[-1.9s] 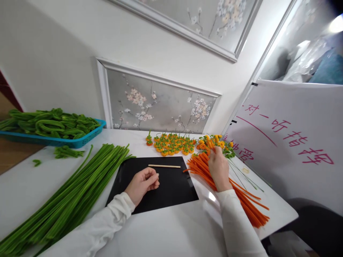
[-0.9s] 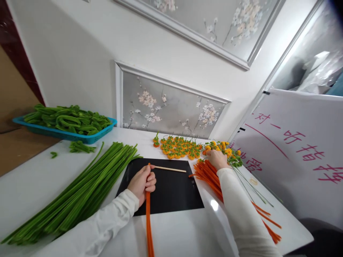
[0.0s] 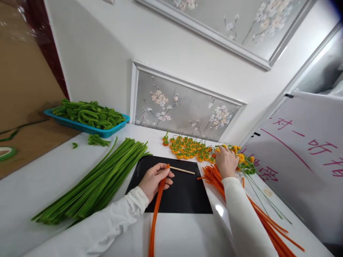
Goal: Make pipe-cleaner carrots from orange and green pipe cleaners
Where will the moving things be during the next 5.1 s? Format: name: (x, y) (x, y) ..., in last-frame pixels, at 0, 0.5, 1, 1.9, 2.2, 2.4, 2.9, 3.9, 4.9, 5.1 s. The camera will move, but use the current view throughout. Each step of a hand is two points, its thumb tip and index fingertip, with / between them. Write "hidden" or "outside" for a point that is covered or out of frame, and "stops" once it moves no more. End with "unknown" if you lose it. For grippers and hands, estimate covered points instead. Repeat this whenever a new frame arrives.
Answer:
orange pipe cleaner: (154, 214) (155, 215) (150, 218) (148, 218) (149, 219) (148, 219) (142, 219) (135, 221) stops
orange pipe cleaner: (156, 214) (158, 216) (177, 210) (205, 177) (206, 177) (206, 176) (205, 177) (206, 178) stops
left hand: (173, 169)/(169, 170) (177, 172)/(174, 173) (170, 166)/(170, 167) (178, 171)/(175, 179) (178, 171)/(174, 179) (176, 171)/(173, 178) (175, 172)/(172, 179) (178, 180)/(176, 186) (179, 179)/(176, 181) (178, 177)/(176, 183)
right hand: (216, 152)/(214, 150) (169, 181)/(169, 182) (185, 168)/(186, 171) (177, 174)/(174, 172) (179, 174)/(173, 172) (181, 174)/(173, 173) (181, 176)/(170, 174) (181, 180)/(170, 171) (181, 177)/(178, 180) (181, 176)/(177, 179)

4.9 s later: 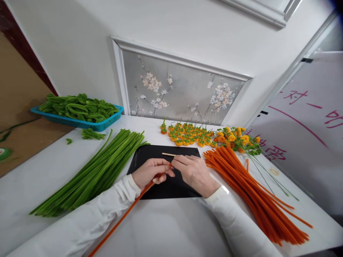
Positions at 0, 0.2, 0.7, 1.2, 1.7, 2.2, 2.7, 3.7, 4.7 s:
orange pipe cleaner: (129, 211) (130, 209) (169, 169) (166, 165) (169, 166) (133, 206) (171, 169) (169, 170) (171, 157)
orange pipe cleaner: (206, 163) (206, 163) (202, 163) (204, 163) (202, 163) (204, 163) (202, 163) (205, 164) (222, 162)
left hand: (174, 167)/(172, 170) (173, 165)/(171, 171) (167, 169)/(170, 173) (166, 165)/(169, 169) (165, 166)/(166, 171) (172, 165)/(170, 175) (166, 168)/(166, 173) (168, 171)/(171, 176) (166, 164)/(166, 165)
right hand: (177, 164)/(174, 168) (176, 164)/(172, 167) (175, 169)/(175, 176) (173, 167)/(170, 165) (172, 166)/(173, 172) (177, 167)/(174, 172) (174, 169)/(175, 176) (172, 168)/(172, 171) (196, 151)/(192, 143)

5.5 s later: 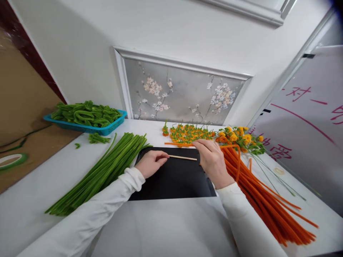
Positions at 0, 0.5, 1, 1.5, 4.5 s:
orange pipe cleaner: (190, 146) (192, 141) (190, 149) (192, 156) (205, 145)
orange pipe cleaner: (238, 171) (240, 171) (237, 176) hidden (227, 201)
thin wooden stick: (181, 157) (181, 155) (183, 161) (181, 170) (187, 148)
left hand: (167, 158)/(170, 158) (172, 153)/(175, 156) (171, 163)/(174, 165) (170, 162)/(175, 179) (178, 154)/(175, 159)
right hand: (199, 148)/(190, 144) (203, 144)/(196, 141) (197, 150)/(191, 149) (197, 162)/(189, 160) unknown

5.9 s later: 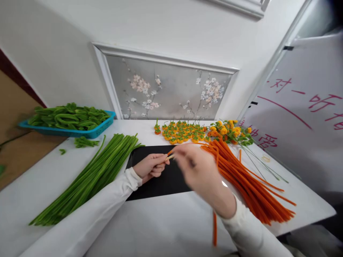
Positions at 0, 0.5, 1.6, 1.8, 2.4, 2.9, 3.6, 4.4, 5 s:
orange pipe cleaner: (194, 143) (196, 150) (199, 152) (200, 152) (185, 148) (206, 154) (203, 154) (204, 158) (170, 165)
orange pipe cleaner: (215, 221) (215, 202) (195, 191) (196, 190) (204, 196) (207, 199) (206, 198) (214, 175) (221, 230)
thin wooden stick: (170, 157) (168, 150) (178, 178) (180, 176) (176, 168) (176, 170) (178, 171) (171, 158) (171, 164)
left hand: (168, 156)/(166, 164) (160, 154)/(162, 163) (166, 165)/(164, 174) (167, 170)/(165, 173) (164, 167)/(166, 167) (162, 173)/(169, 176) (169, 175)/(169, 178) (161, 162)/(165, 161) (165, 168)/(167, 172)
right hand: (177, 162)/(171, 162) (168, 155)/(162, 157) (171, 161)/(166, 167) (171, 160)/(166, 165) (182, 145)/(178, 147) (174, 161)/(171, 165) (171, 164)/(167, 168) (167, 164)/(168, 168) (169, 161)/(168, 163)

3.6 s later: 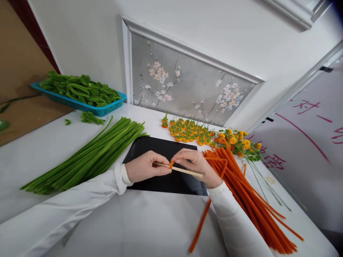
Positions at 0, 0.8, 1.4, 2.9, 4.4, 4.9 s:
orange pipe cleaner: (208, 158) (208, 162) (170, 161) (173, 165) (168, 150) (166, 158)
orange pipe cleaner: (208, 206) (221, 183) (220, 246) (223, 247) (217, 235) (219, 238)
thin wooden stick: (181, 170) (176, 154) (175, 161) (181, 171) (173, 134) (173, 151)
left hand: (172, 172)/(170, 175) (165, 156)/(169, 156) (168, 162)/(169, 167) (169, 167)/(171, 169) (161, 144)/(164, 140) (161, 152)/(167, 151)
right hand: (176, 160)/(171, 163) (172, 160)/(171, 163) (174, 157)/(172, 159) (178, 159)/(176, 161) (179, 155)/(172, 146) (172, 160)/(167, 160)

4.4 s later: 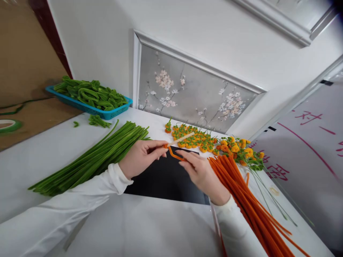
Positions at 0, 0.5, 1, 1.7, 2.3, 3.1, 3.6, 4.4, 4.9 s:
orange pipe cleaner: (174, 156) (171, 163) (178, 173) (174, 166) (170, 167) (177, 172) (172, 162) (174, 164) (167, 170)
orange pipe cleaner: (223, 246) (225, 250) (227, 254) hidden hidden (219, 226) (213, 226) (194, 225) (187, 228)
thin wooden stick: (178, 140) (177, 156) (186, 180) (184, 165) (173, 165) (187, 176) (180, 160) (179, 161) (176, 155)
left hand: (167, 149)/(170, 145) (167, 157)/(172, 156) (171, 173)/(177, 176) (170, 164)/(179, 162) (168, 165)/(172, 166) (171, 172)/(176, 175) (166, 162)/(175, 162) (169, 162)/(172, 164) (167, 159)/(170, 160)
right hand: (184, 160)/(177, 151) (177, 165)/(172, 165) (182, 166)/(182, 172) (176, 174)/(178, 182) (173, 172)/(174, 175) (179, 171)/(180, 179) (178, 168)/(180, 177) (179, 160)/(176, 165) (172, 177)/(170, 181)

